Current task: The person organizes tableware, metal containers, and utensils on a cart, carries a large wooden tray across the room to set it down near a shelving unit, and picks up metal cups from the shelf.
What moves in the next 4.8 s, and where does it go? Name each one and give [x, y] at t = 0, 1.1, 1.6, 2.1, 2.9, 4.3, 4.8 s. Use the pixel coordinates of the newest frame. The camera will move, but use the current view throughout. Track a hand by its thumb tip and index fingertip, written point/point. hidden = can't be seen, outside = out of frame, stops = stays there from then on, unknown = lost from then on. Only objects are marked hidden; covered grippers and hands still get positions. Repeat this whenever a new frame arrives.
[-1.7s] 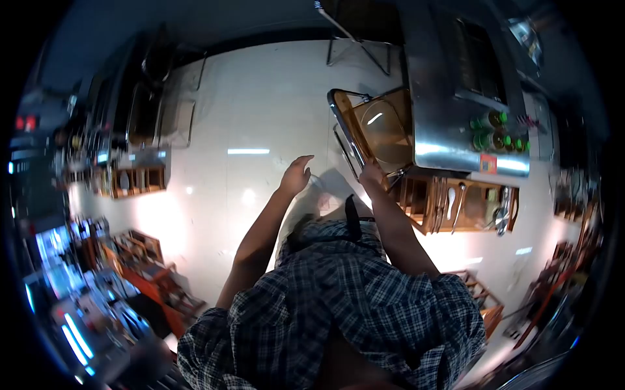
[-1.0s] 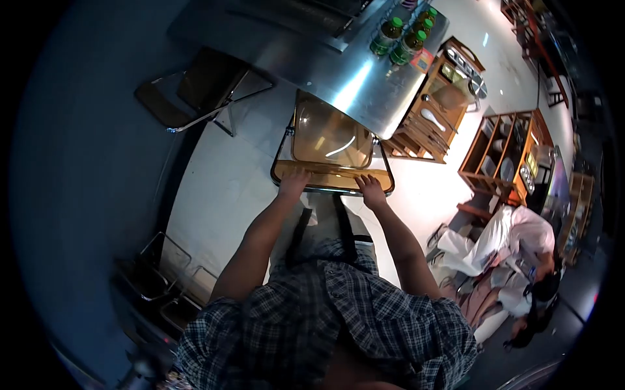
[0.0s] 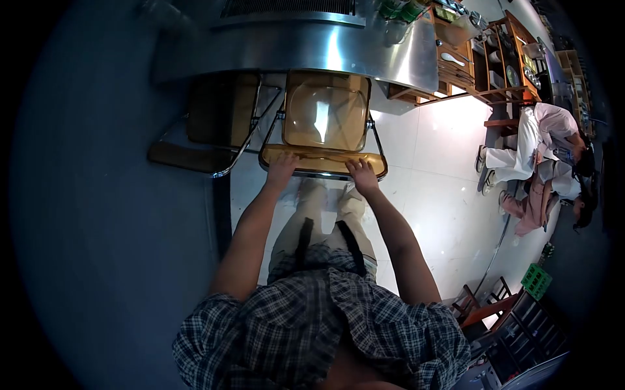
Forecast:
amber transparent folding chair: [325, 127] [308, 128] [312, 129] [318, 130] [370, 133] hidden hidden
left hand: [288, 168]/[296, 156] [228, 166]/[231, 155] [231, 165]/[235, 151] [286, 172]/[292, 157] [407, 156]/[411, 148] [503, 21]/[501, 21] outside
right hand: [356, 175]/[349, 161] [313, 173]/[308, 160] [313, 170]/[308, 159] [339, 175]/[336, 159] [441, 175]/[441, 170] [520, 44]/[518, 43] outside

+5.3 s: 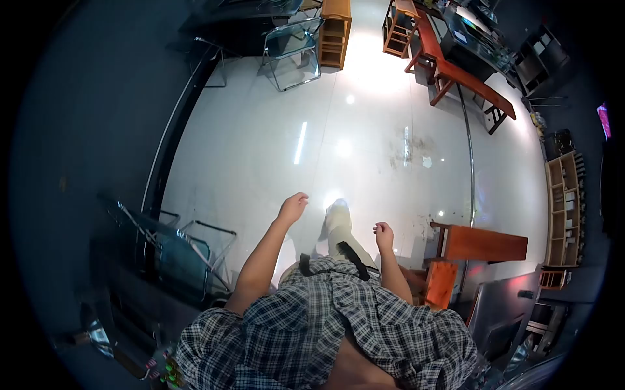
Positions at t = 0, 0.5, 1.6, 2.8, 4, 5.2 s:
wooden serving cart with tray top: [336, 18] [336, 18] [336, 18] [340, 19] [352, 25] [356, 50]
left hand: [304, 202]/[306, 198] [326, 87]/[329, 84] [350, 11]/[349, 8] [346, 12]/[344, 10] [363, 24]/[363, 26] [360, 60]/[358, 61]
right hand: [378, 225]/[375, 224] [378, 98]/[375, 98] [363, 13]/[362, 13] [350, 14]/[348, 16] [376, 26]/[374, 27] [368, 26]/[364, 25]

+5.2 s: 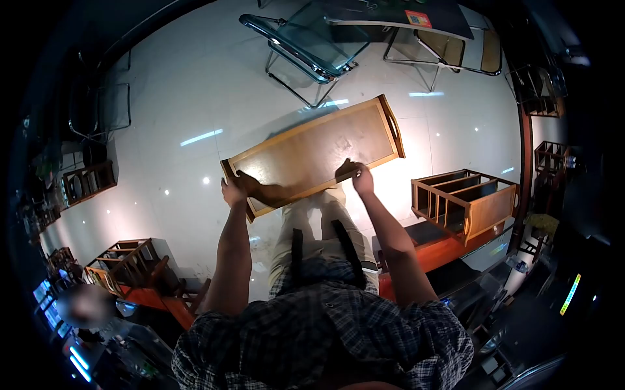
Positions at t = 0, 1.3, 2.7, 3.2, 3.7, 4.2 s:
wooden serving cart with tray top: [312, 156] [299, 189] [279, 250] [269, 254] [271, 263] [271, 263]
left hand: [240, 182]/[235, 179] [236, 243]/[231, 245] [304, 298]/[300, 301] [297, 302]/[287, 302] [308, 300]/[299, 304] [297, 313]/[287, 316]
right hand: [354, 170]/[355, 162] [373, 113]/[377, 116] [247, 176]/[250, 169] [241, 180]/[241, 172] [271, 244]/[260, 246] [269, 281]/[261, 277]

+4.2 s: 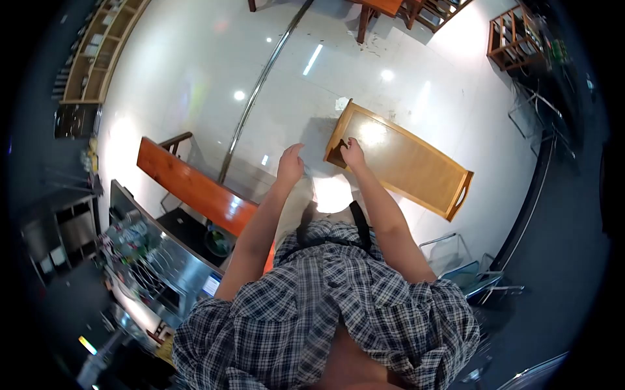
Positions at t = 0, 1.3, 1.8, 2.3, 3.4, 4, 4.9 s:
wooden serving cart with tray top: [400, 160] [419, 175] [412, 172] [364, 147] [260, 60] [208, 47] [165, 41]
left hand: [296, 158]/[300, 144] [348, 125]/[356, 137] [355, 120]/[358, 124] [310, 96]/[315, 97] [225, 37]/[230, 34] [184, 32]/[188, 30] [149, 35]/[154, 32]
right hand: [341, 147]/[347, 139] [343, 141]/[349, 143] [346, 142]/[345, 142] [300, 117]/[302, 117] [213, 54]/[215, 54] [175, 48]/[177, 48] [142, 48]/[144, 48]

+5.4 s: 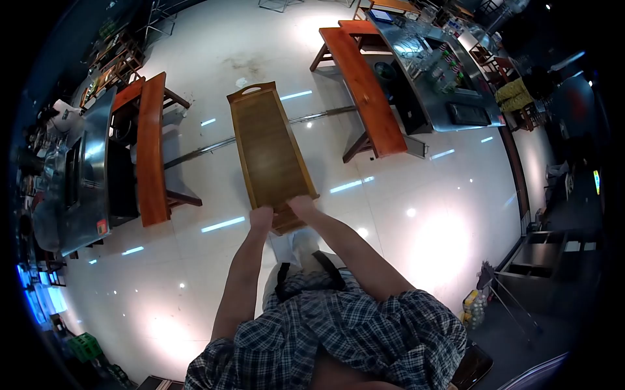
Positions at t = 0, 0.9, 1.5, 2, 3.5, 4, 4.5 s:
wooden serving cart with tray top: [270, 146] [313, 212] [362, 248] [371, 258] [395, 330] [383, 380] outside
left hand: [276, 215]/[269, 214] [324, 277]/[321, 274] [382, 303]/[384, 298] [363, 281]/[365, 275] [431, 275]/[431, 269] [437, 349]/[437, 347] [417, 388]/[414, 388]
right hand: [293, 205]/[293, 205] [348, 262]/[348, 261] [405, 283]/[403, 281] [406, 295]/[407, 291] [368, 378]/[364, 377] outside outside

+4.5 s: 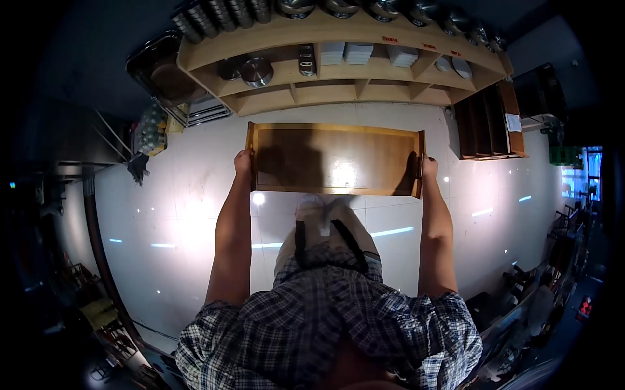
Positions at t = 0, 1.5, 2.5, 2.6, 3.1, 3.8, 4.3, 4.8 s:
wooden serving cart with tray top: [337, 160] [352, 127] stops
stainless steel cup: hidden hidden outside outside outside outside outside [194, 12]
left hand: [249, 153]/[253, 153] [288, 156]/[287, 152] [199, 139]/[195, 125] [197, 122]/[195, 109] [194, 66]/[195, 57] [196, 38]/[197, 28] [200, 30]/[201, 16] [198, 22]/[193, 10]
right hand: [423, 155]/[425, 159] [377, 166]/[378, 160] [267, 122]/[265, 118] [259, 108]/[257, 105] [231, 31]/[233, 23] [233, 1]/outside outside [202, 16]/[205, 6]

